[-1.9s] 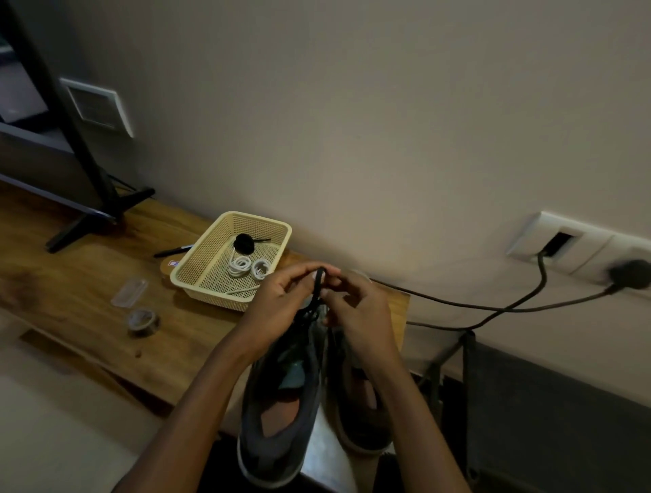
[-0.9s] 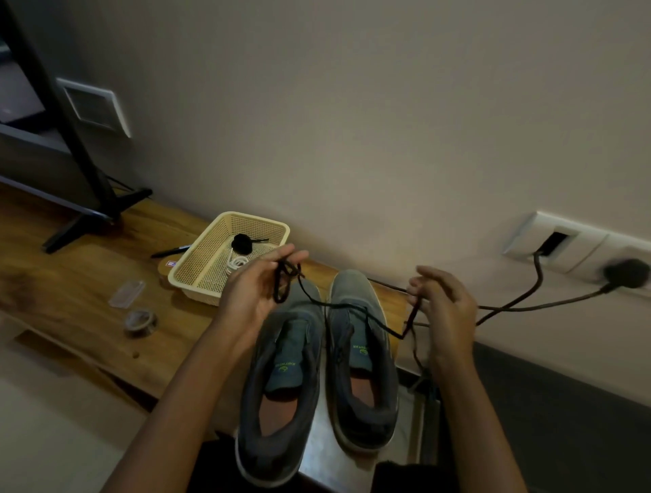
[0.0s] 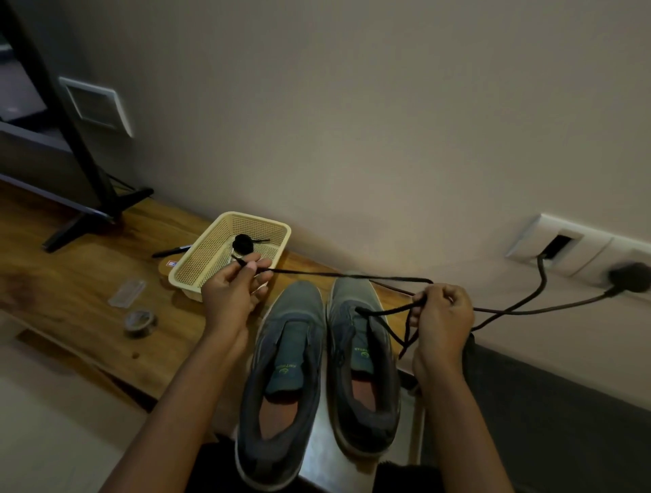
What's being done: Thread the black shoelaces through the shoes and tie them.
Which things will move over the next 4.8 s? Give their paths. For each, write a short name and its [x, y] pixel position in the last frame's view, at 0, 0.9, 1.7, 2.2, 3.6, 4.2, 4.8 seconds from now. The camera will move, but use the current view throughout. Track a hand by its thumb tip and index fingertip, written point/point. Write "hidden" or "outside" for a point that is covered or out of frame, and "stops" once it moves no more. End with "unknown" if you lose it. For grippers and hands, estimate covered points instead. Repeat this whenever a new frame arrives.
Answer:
black shoelace: [392, 278] [364, 258] [406, 289] [477, 332] [408, 290] stops
grey sneaker with teal tongue: [362, 364] [362, 364] [362, 364] [378, 355] [366, 354] stops
left hand: [253, 262]/[258, 253] [278, 267]/[286, 257] [336, 289]/[338, 249] [368, 317]/[366, 305] [339, 327]/[363, 305] [363, 331]/[364, 308] [354, 328]/[362, 310]
right hand: [432, 291]/[428, 289] [392, 224]/[383, 221] [338, 293]/[332, 292] [423, 285]/[423, 283] [384, 302]/[376, 307] [378, 310]/[371, 311] [360, 311]/[382, 327]

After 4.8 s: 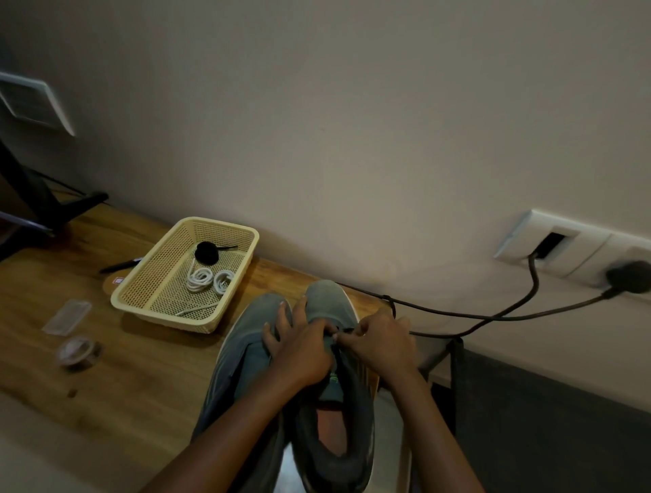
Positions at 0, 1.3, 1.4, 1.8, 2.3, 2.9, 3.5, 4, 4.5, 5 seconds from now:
black shoelace: [389, 301] [388, 302] [338, 329] [346, 328] [347, 332] [337, 334] [335, 331] [335, 335] [324, 326] [338, 338]
grey sneaker with teal tongue: [332, 386] [328, 396] stops
left hand: [328, 345]/[337, 324] [317, 311]/[327, 314] [303, 295]/[310, 300] [341, 327]/[344, 301] [341, 324]/[341, 323] [302, 304]/[295, 278] [303, 295]/[304, 299] [337, 332]/[336, 319] [284, 292]/[284, 294] [335, 324]/[330, 324]
right hand: [335, 326]/[359, 343] [355, 338]/[355, 323] [358, 338]/[367, 306] [344, 338]/[358, 325] [344, 338]/[351, 353] [349, 340]/[351, 344] [351, 335]/[361, 329] [347, 333]/[357, 321] [350, 334]/[353, 321] [348, 333]/[349, 324]

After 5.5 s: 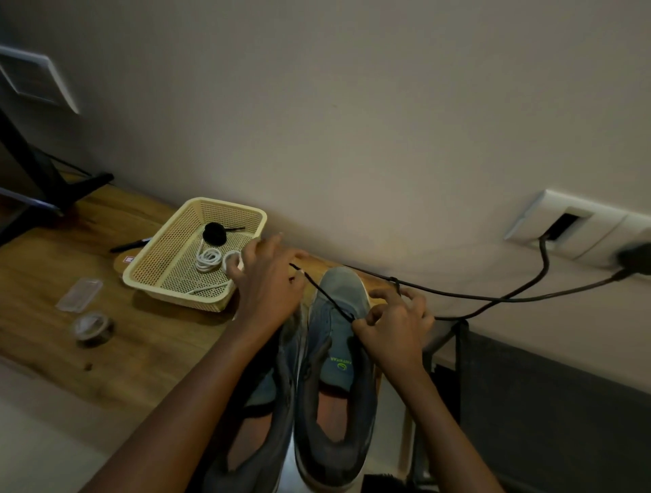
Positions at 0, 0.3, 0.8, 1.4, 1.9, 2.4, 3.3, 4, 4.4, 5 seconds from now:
black shoelace: [332, 301] [344, 314] [335, 304] [347, 308] [335, 296] [348, 287] [373, 265] [343, 272] [336, 291] [360, 307]
left hand: [301, 269]/[308, 256] [341, 297]/[338, 295] [311, 271]/[312, 259] [333, 289]/[335, 282] [305, 257]/[307, 266] [331, 229]/[340, 227] [241, 210]/[251, 195] [341, 265]/[340, 256] [342, 270]/[338, 268] [344, 313]/[316, 298]
right hand: [359, 316]/[362, 318] [354, 314]/[364, 310] [359, 316]/[363, 321] [366, 317]/[374, 302] [358, 318]/[364, 296] [336, 255]/[342, 261] [427, 281]/[431, 271] [341, 269]/[346, 269] [332, 273]/[338, 271] [371, 281]/[371, 279]

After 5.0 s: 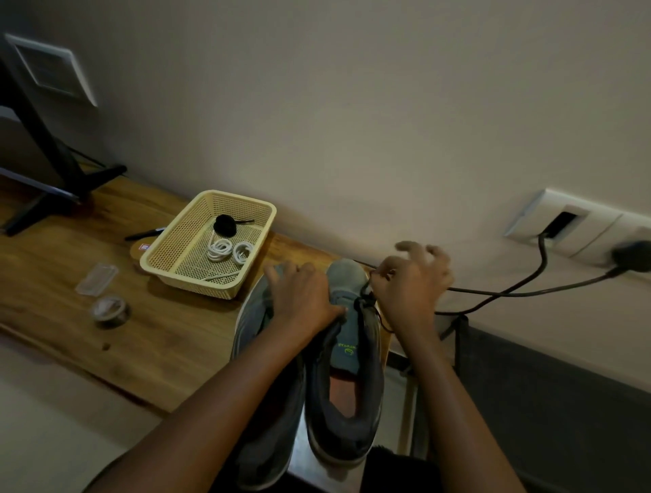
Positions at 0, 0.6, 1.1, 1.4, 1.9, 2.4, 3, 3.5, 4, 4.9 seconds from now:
black shoelace: [366, 297] [356, 300] [352, 303] [352, 302] [350, 300] [358, 301] [347, 297] stops
left hand: [350, 302]/[323, 288] [336, 298]/[327, 303] [329, 296]/[327, 305] [327, 300]/[325, 311] [325, 280]/[318, 298] [332, 285]/[327, 291] [310, 264]/[309, 267] [328, 286]/[323, 290] [319, 276]/[314, 271] [327, 289]/[323, 289]
right hand: [377, 272]/[377, 271] [347, 300]/[345, 301] [345, 300]/[345, 304] [342, 303]/[340, 306] [338, 300]/[334, 305] [347, 308]/[374, 301] [359, 306]/[369, 291] stops

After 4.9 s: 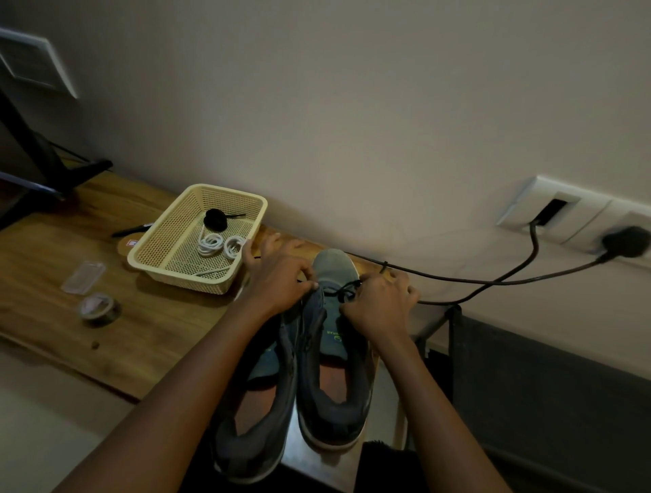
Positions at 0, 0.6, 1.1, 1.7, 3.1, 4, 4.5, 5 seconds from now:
left hand: [320, 281]/[316, 281] [318, 279]/[319, 275] [270, 254]/[275, 251] [278, 248]/[278, 250] [303, 263]/[307, 271] [300, 243]/[304, 249] [302, 238]/[304, 241] [305, 240]/[308, 245]
right hand: [348, 299]/[360, 285] [348, 299]/[361, 288] [347, 300]/[359, 284] [349, 301]/[362, 283] [340, 301]/[362, 307] [371, 253]/[385, 251] [471, 181]/[480, 165] [357, 297]/[352, 288]

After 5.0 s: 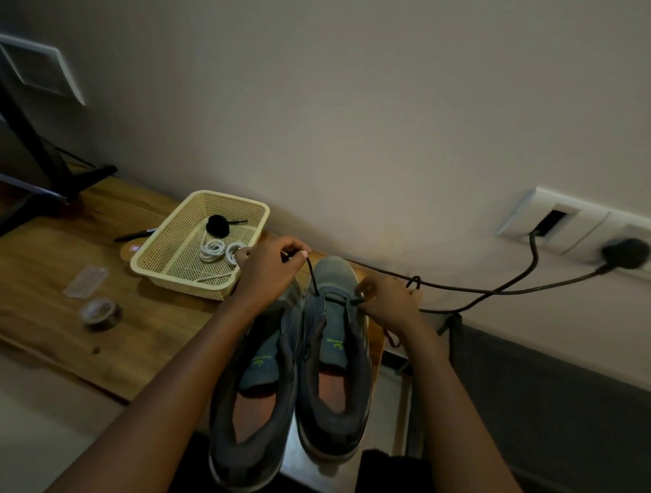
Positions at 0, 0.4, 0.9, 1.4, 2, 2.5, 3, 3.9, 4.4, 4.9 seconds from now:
black shoelace: [336, 298] [344, 302] [339, 302] [375, 321] [451, 439] hidden hidden [340, 295] [340, 303] [336, 303]
left hand: [306, 247]/[310, 253] [303, 248]/[308, 254] [291, 239]/[292, 247] [287, 150]/[292, 159] outside unknown
right hand: [358, 305]/[353, 295] [376, 305]/[384, 316] [377, 293]/[374, 301] [442, 189]/[434, 215] unknown

